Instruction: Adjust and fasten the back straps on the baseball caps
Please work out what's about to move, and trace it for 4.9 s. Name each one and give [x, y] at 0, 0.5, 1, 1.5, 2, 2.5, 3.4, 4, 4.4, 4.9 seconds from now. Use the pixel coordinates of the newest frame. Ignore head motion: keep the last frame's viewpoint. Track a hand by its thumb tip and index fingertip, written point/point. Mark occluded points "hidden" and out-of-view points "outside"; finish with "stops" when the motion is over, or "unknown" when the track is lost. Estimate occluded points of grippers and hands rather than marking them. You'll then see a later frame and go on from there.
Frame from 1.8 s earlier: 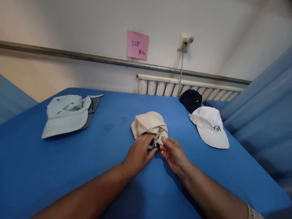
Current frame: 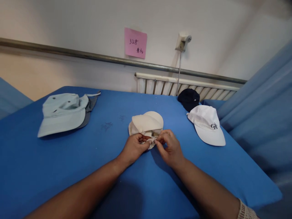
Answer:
left hand: [153, 141]/[151, 140] [152, 141]/[151, 140] [152, 140]/[151, 138] [152, 142]/[150, 136] [153, 142]/[152, 139] [151, 141]/[149, 141] [146, 147]/[149, 147] [147, 150]/[149, 146] [147, 149]/[149, 150] [145, 150]/[146, 151]
right hand: [158, 142]/[157, 142] [156, 145]/[154, 146] [158, 140]/[160, 143] [156, 143]/[156, 138] [158, 142]/[155, 141] [162, 142]/[158, 139] [156, 146]/[156, 146] [161, 143]/[159, 146] [159, 146]/[156, 140] [162, 138]/[163, 131]

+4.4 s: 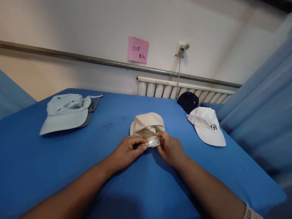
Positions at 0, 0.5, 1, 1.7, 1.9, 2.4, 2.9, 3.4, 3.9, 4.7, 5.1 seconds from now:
beige baseball cap: [148, 127] [149, 126] [151, 128] [150, 130] [151, 130] [151, 134] [151, 136] [150, 137] [147, 139] [144, 136] [144, 135]
left hand: [148, 146]/[150, 147] [147, 147]/[148, 148] [145, 147]/[144, 152] [143, 141]/[141, 141] [142, 138]/[139, 142] [140, 133]/[136, 139] [138, 133]/[135, 140] [136, 130]/[139, 130] [132, 130]/[133, 128] [132, 135]/[133, 131] [133, 135]/[134, 134]
right hand: [160, 144]/[157, 139] [163, 138]/[164, 130] [166, 139]/[166, 133] [164, 137]/[162, 136] [160, 141]/[159, 138] [163, 138]/[167, 146] [164, 140]/[167, 148] [162, 142]/[165, 150] [165, 142]/[163, 147] [155, 146]/[156, 139] [154, 144]/[153, 137]

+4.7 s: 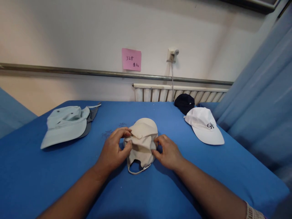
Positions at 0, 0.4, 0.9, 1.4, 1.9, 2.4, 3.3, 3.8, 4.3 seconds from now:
left hand: [130, 141]/[131, 138] [130, 141]/[132, 140] [130, 142]/[131, 142] [127, 135]/[128, 135] [130, 136]/[134, 136] [141, 150]/[142, 149] [142, 149]/[139, 153] [133, 153]/[132, 154] [133, 144]/[133, 143]
right hand: [154, 150]/[154, 143] [153, 149]/[151, 142] [149, 150]/[148, 147] [157, 146]/[156, 146] [149, 155]/[152, 142] [157, 142]/[156, 146] [154, 146]/[153, 149] [155, 137]/[154, 137] [166, 145]/[166, 144]

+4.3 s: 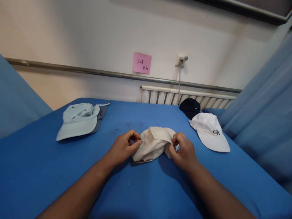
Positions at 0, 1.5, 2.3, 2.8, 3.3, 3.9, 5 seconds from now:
left hand: [142, 142]/[141, 141] [139, 140]/[139, 133] [142, 144]/[148, 136] [147, 147]/[149, 134] [153, 143]/[157, 136] [148, 142]/[149, 141] [140, 151]/[137, 149]
right hand: [173, 146]/[174, 145] [172, 146]/[174, 146] [171, 145]/[172, 146] [169, 144]/[171, 147] [161, 152]/[158, 135] [164, 148]/[160, 133] [160, 149]/[160, 152]

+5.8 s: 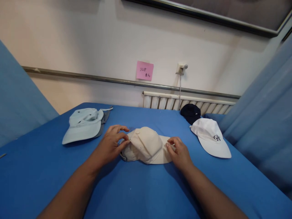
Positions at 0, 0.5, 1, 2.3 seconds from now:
left hand: [130, 141]/[128, 144] [126, 134]/[124, 135] [128, 135]/[125, 133] [117, 128]/[113, 126]

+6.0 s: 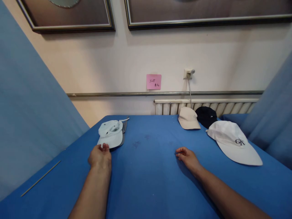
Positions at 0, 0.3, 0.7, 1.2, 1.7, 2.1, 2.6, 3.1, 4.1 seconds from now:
light blue baseball cap: [110, 134] [111, 135] [111, 132] [114, 121] [146, 137] [167, 148] [168, 147] [171, 145] [168, 144]
left hand: [101, 141]/[101, 140] [104, 148]/[100, 149] [101, 144]/[97, 144] [116, 133]/[112, 130] unknown
right hand: [178, 155]/[177, 152] [178, 156]/[176, 154] [178, 157]/[176, 155] [177, 157]/[175, 154] [188, 137]/[182, 141] [180, 142]/[180, 139] [181, 146]/[183, 142] [184, 148]/[185, 147] [182, 163]/[183, 163]

